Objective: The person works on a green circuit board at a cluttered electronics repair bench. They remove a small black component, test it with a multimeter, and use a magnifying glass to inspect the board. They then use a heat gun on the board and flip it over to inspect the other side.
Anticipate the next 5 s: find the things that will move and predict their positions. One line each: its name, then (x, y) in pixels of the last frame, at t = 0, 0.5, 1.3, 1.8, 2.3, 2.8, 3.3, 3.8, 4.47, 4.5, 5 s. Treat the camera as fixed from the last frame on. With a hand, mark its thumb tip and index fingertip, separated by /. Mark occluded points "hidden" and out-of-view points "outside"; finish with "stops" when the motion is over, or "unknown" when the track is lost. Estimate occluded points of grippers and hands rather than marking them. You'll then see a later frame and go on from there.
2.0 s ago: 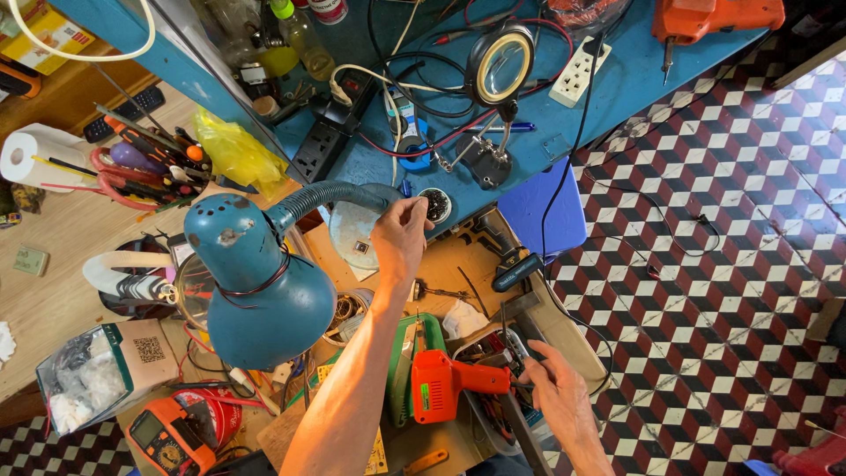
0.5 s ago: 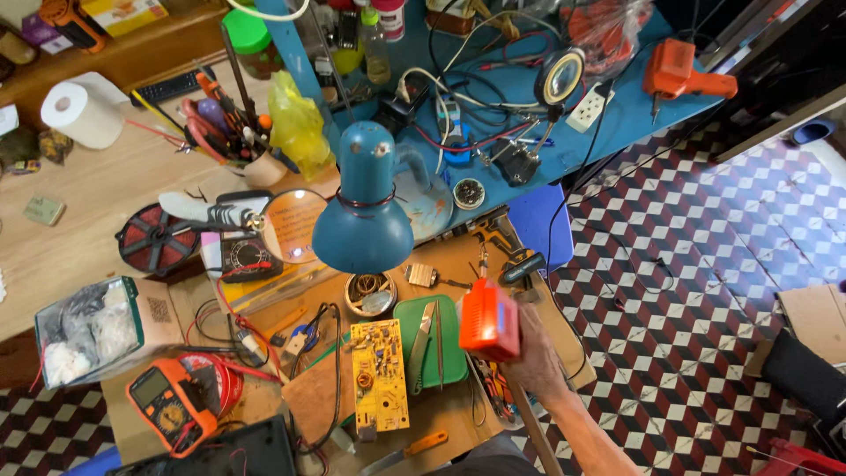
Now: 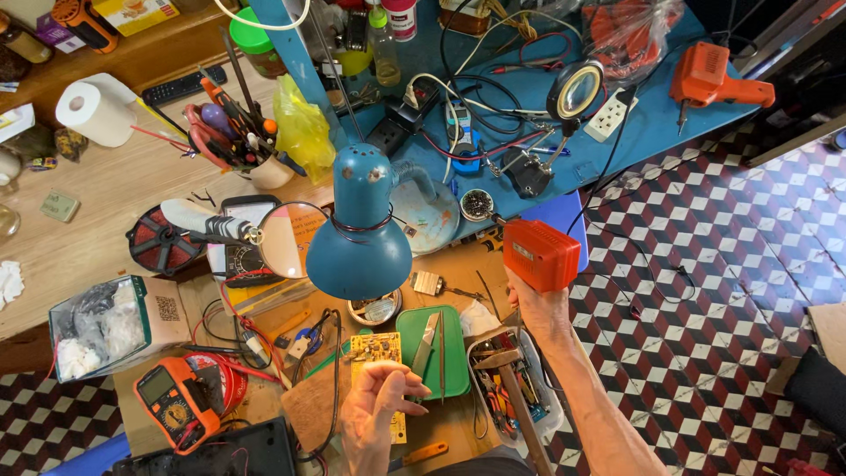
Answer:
orange soldering gun: (539, 255) (543, 253) (541, 247) (544, 247) (546, 248) (547, 248) (545, 246) (547, 243) (566, 274) (564, 280) (531, 335)
left hand: (393, 375)/(403, 371) (378, 354)/(389, 348) (389, 352)/(400, 350) (391, 352)/(401, 351) (390, 352)/(402, 350) (393, 350)/(404, 350) (393, 351)/(405, 351) (394, 351)/(406, 351) (393, 352)/(405, 352) (393, 352)/(405, 352) (396, 359)/(408, 358)
right hand: (508, 265)/(511, 266) (512, 264)/(513, 275) (509, 259)/(511, 265) (511, 258)/(512, 266) (512, 259)/(513, 267) (513, 259)/(512, 267) (513, 257)/(512, 264) (514, 254)/(514, 263) (530, 282)/(538, 271) (529, 287)/(539, 273) (548, 329)/(552, 309)

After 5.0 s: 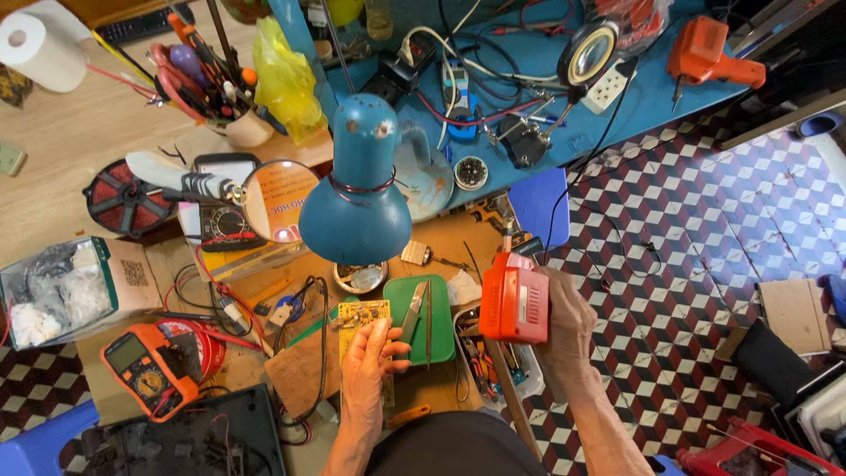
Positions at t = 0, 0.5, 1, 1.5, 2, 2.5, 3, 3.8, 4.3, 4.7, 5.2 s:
orange soldering gun: (514, 300) (549, 308) (537, 331) (498, 323) (430, 303) (425, 321) (416, 325) stops
yellow circuit board: (364, 323) (364, 323) (364, 323) (364, 323) (364, 323) (364, 323) (364, 323) (356, 357) (320, 387) (320, 387) (329, 410)
black power cord with white plug: (324, 337) (324, 337) (324, 337) (324, 337) (324, 337) (324, 337) (274, 363) (204, 394) (223, 390) (287, 398) (316, 385)
left hand: (379, 327)/(391, 326) (364, 342)/(374, 339) (350, 365)/(358, 359) (334, 382)/(342, 373) (307, 409)/(316, 400) (311, 415)/(302, 408) (269, 403)/(264, 406) (165, 444)/(192, 429) (192, 437)/(220, 421) (272, 465)/(287, 427) (301, 461)/(306, 430)
right hand: (531, 294)/(536, 273) (568, 329)/(582, 308) (513, 349)/(515, 342) (486, 334)/(479, 341) (412, 321)/(411, 328) (430, 341)/(447, 348) (481, 406)/(478, 400) (402, 381)/(397, 372) (380, 432)/(390, 444) (297, 379)/(297, 372) (324, 352)/(341, 328)

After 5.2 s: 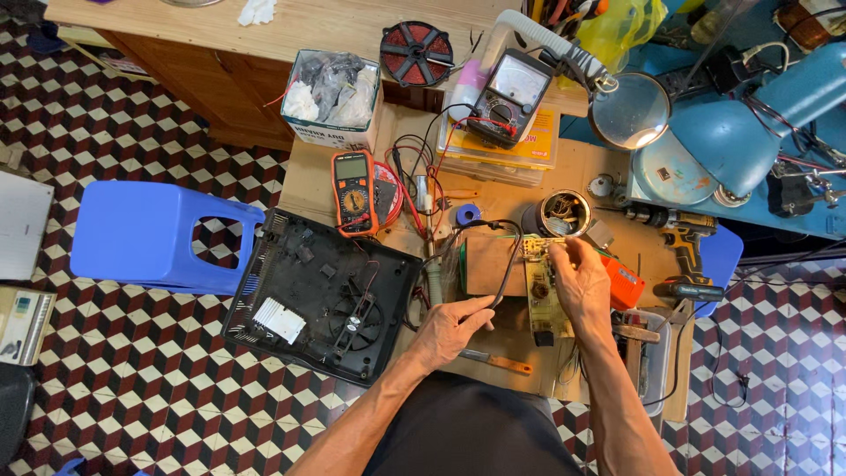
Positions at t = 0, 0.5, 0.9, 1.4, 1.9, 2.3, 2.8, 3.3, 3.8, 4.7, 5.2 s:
yellow circuit board: (546, 288) (558, 294) (558, 294) (558, 294) (558, 294) (559, 284) (542, 271) (533, 264) (538, 261) (539, 254) (532, 260)
black power cord with white plug: (508, 271) (521, 276) (538, 272) (634, 340) (612, 373) (535, 373) (494, 350) (515, 364) (614, 417) (551, 342) (681, 214)
brown wooden board: (493, 264) (493, 264) (493, 264) (493, 264) (493, 264) (493, 264) (493, 264) (558, 269) (530, 284) (529, 276) (528, 288)
left hand: (488, 314)/(493, 296) (499, 322)/(503, 307) (471, 312)/(435, 330) (447, 271)/(429, 287) (442, 194)/(426, 198) (485, 296)/(486, 228) (491, 260)/(484, 230) (502, 310)/(496, 242) (484, 294)/(507, 233) (490, 286)/(506, 215) (425, 230)/(420, 211)
right hand: (547, 247)/(557, 241) (521, 218)/(514, 226) (550, 197)/(536, 212) (743, 318)/(718, 305) (704, 357)/(683, 348) (578, 333)/(564, 337) (539, 315)/(529, 317) (558, 351)/(537, 342) (673, 362)/(694, 338) (613, 357)/(623, 350) (688, 314)/(669, 328)

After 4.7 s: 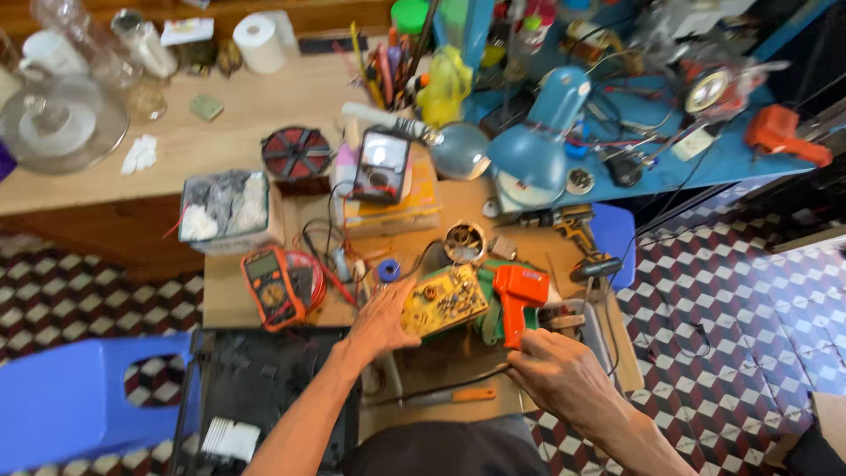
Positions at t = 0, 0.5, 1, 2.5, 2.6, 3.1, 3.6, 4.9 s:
yellow circuit board: (443, 300) (432, 308) (439, 314) (454, 309) (451, 309) (450, 278) stops
black power cord with white plug: (482, 376) (532, 233) (607, 292) (823, 273) (824, 224) (698, 109) (606, 107) (582, 133)
left hand: (420, 343)/(412, 275) (328, 312)/(324, 296) (422, 362)/(400, 299) (412, 359)/(402, 298) (407, 361)/(396, 299) (399, 293)/(375, 267) (525, 207)/(500, 153) (328, 264)/(321, 247)
right hand: (515, 370)/(520, 360) (553, 311)/(550, 328) (645, 373)/(639, 398) (777, 217)/(760, 210) (752, 163)/(750, 156) (623, 73)/(616, 76) (533, 93)/(531, 92) (515, 109)/(517, 108)

